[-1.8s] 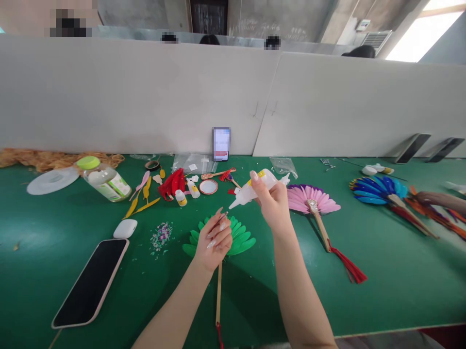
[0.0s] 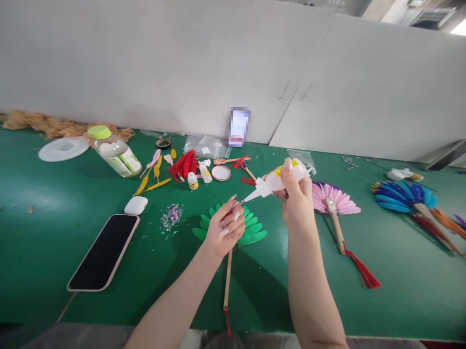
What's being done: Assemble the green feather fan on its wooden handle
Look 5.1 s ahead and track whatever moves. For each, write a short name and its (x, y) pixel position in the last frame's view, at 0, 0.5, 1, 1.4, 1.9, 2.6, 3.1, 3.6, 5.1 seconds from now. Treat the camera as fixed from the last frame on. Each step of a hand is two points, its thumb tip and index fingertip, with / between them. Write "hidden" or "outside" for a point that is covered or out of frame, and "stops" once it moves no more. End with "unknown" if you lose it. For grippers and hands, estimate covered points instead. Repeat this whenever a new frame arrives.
white glue bottle with yellow label: (278, 179) (278, 179) (280, 179) (281, 179) (279, 179) (276, 179) (275, 179) (302, 170) (345, 237)
pink tweezers: (232, 217) (233, 217) (234, 218) (234, 218) (234, 218) (233, 217) (233, 217) (233, 216) (184, 238)
left hand: (234, 200)/(233, 215) (235, 200)/(234, 216) (238, 202)/(237, 218) (238, 204)/(238, 218) (237, 202)/(237, 215) (235, 201)/(237, 214) (236, 201)/(236, 215) (234, 200)/(233, 215) (215, 237)/(204, 255)
right hand: (290, 163)/(279, 188) (287, 163)/(281, 189) (289, 163)/(280, 187) (289, 163)/(281, 188) (288, 165)/(282, 189) (281, 164)/(280, 186) (277, 164)/(279, 187) (319, 153)/(304, 179) (367, 243)/(343, 239)

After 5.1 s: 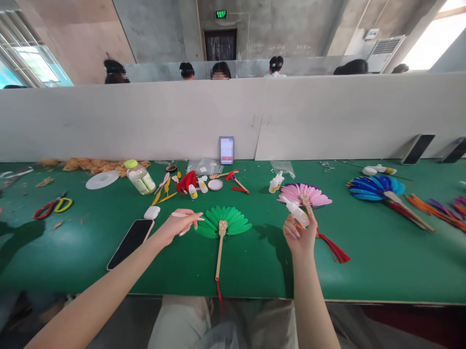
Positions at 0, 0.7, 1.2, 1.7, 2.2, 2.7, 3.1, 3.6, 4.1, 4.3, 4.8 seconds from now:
white glue bottle with yellow label: (297, 213) (282, 213) (282, 215) (283, 214) (283, 214) (277, 208) (279, 210) (270, 213) stops
pink tweezers: (183, 215) (192, 223) (195, 224) (195, 224) (183, 210) (199, 178) (235, 172) (239, 182) (234, 183) (206, 176) (180, 214)
left hand: (203, 215)/(196, 227) (206, 224)/(198, 235) (207, 226)/(199, 236) (207, 226)/(199, 236) (199, 207)/(190, 221) (219, 171)/(216, 184) (259, 167)/(251, 181) (262, 181)/(251, 195) (256, 181)/(245, 197) (225, 173)/(219, 188) (198, 210)/(192, 226)
right hand: (310, 214)/(297, 215) (291, 216)/(284, 216) (291, 217)/(283, 218) (291, 217)/(284, 218) (290, 217)/(282, 218) (288, 212)/(270, 216) (277, 215)/(271, 210) (262, 217)/(269, 213) (252, 215)/(246, 206) (301, 208)/(291, 213) (257, 223)/(260, 227)

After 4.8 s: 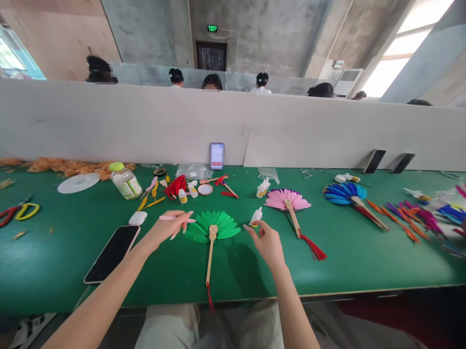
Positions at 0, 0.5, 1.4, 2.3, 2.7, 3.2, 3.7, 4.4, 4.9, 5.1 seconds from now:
pink tweezers: (173, 218) (183, 222) (185, 215) (191, 211) (190, 210) (192, 209) (190, 210) (192, 208) stops
left hand: (191, 214)/(185, 231) (190, 222)/(190, 222) (191, 221)/(189, 219) (197, 218)/(195, 218) (195, 219)/(192, 220) (198, 219)/(196, 220) (193, 219)/(191, 223) (196, 216)/(194, 217) stops
right hand: (248, 226)/(250, 230) (205, 241)/(205, 234) (205, 243)/(206, 233) (204, 243)/(206, 232) stops

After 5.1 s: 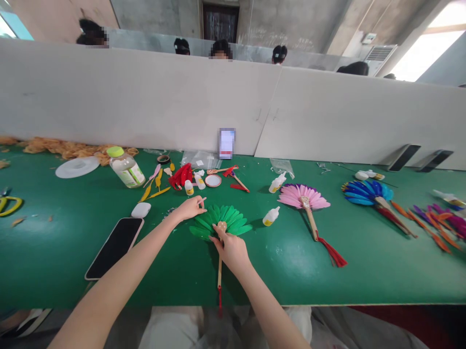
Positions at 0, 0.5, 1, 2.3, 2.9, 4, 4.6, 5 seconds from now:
pink tweezers: (202, 201) (201, 202) (200, 200) (218, 195) (217, 196) (166, 260) (223, 274) (223, 282)
left hand: (206, 211)/(202, 209) (209, 214)/(201, 211) (209, 208)/(201, 210) (223, 206)/(216, 203) (220, 207)/(215, 204) (179, 252)/(184, 258) (228, 273)/(231, 262) (231, 282)/(231, 280)
right hand: (214, 239)/(215, 226) (214, 238)/(214, 226) (215, 239)/(215, 227) (215, 239)/(215, 226) (215, 239)/(215, 226) (261, 248)/(257, 247) (248, 245)/(227, 240) (250, 271)/(229, 268)

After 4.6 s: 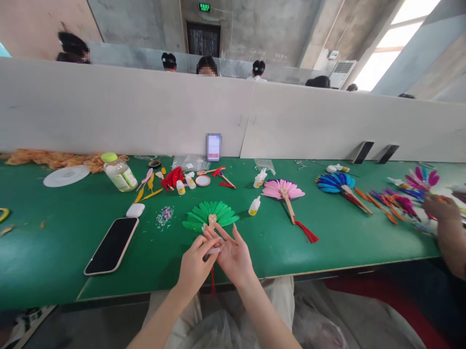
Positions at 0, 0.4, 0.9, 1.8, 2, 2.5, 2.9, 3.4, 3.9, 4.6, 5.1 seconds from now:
pink tweezers: (213, 251) (213, 257) (216, 267) (175, 265) (170, 257) (219, 234) (196, 238) (178, 232) (193, 233) (189, 236) (190, 237)
left hand: (217, 250)/(220, 241) (220, 256)/(220, 256) (216, 264)/(222, 260) (187, 265)/(181, 278) (182, 257)/(181, 266) (228, 229)/(238, 232) (205, 233)/(217, 233) (175, 218)/(192, 219) (189, 213)/(206, 214) (185, 217)/(201, 222) (189, 217)/(206, 225)
right hand: (232, 224)/(215, 223) (234, 244)/(217, 245) (222, 256)/(215, 265) (264, 208)/(258, 216) (248, 220)/(243, 235) (199, 310)/(201, 318) (241, 233)/(236, 243) (227, 240)/(222, 244) (198, 247)/(196, 257) (199, 255)/(197, 258) (197, 262)/(200, 266)

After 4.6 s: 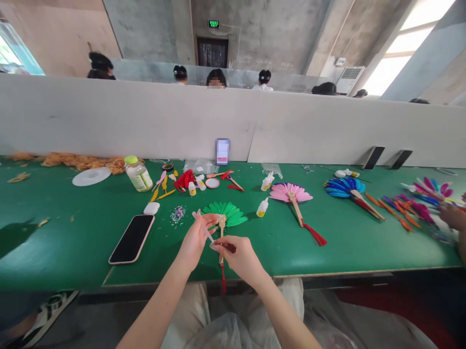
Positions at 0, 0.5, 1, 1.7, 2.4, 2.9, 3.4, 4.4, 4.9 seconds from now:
pink tweezers: (205, 229) (205, 229) (212, 228) (211, 224) (211, 227) (212, 227) (214, 227) (213, 229) (201, 230)
left hand: (201, 212)/(215, 217) (205, 211)/(219, 220) (217, 211)/(229, 220) (209, 204)/(227, 210) (213, 206)/(229, 211) (214, 207)/(230, 213) (217, 207)/(232, 213) (213, 207)/(227, 212) (214, 222)/(218, 224)
right hand: (213, 246)/(211, 249) (212, 252)/(214, 256) (216, 250)/(215, 255) (216, 256)/(215, 252) (214, 260)/(213, 257) (213, 258)/(216, 259) (217, 260)/(220, 259) (215, 257)/(219, 257) (232, 238)/(228, 242)

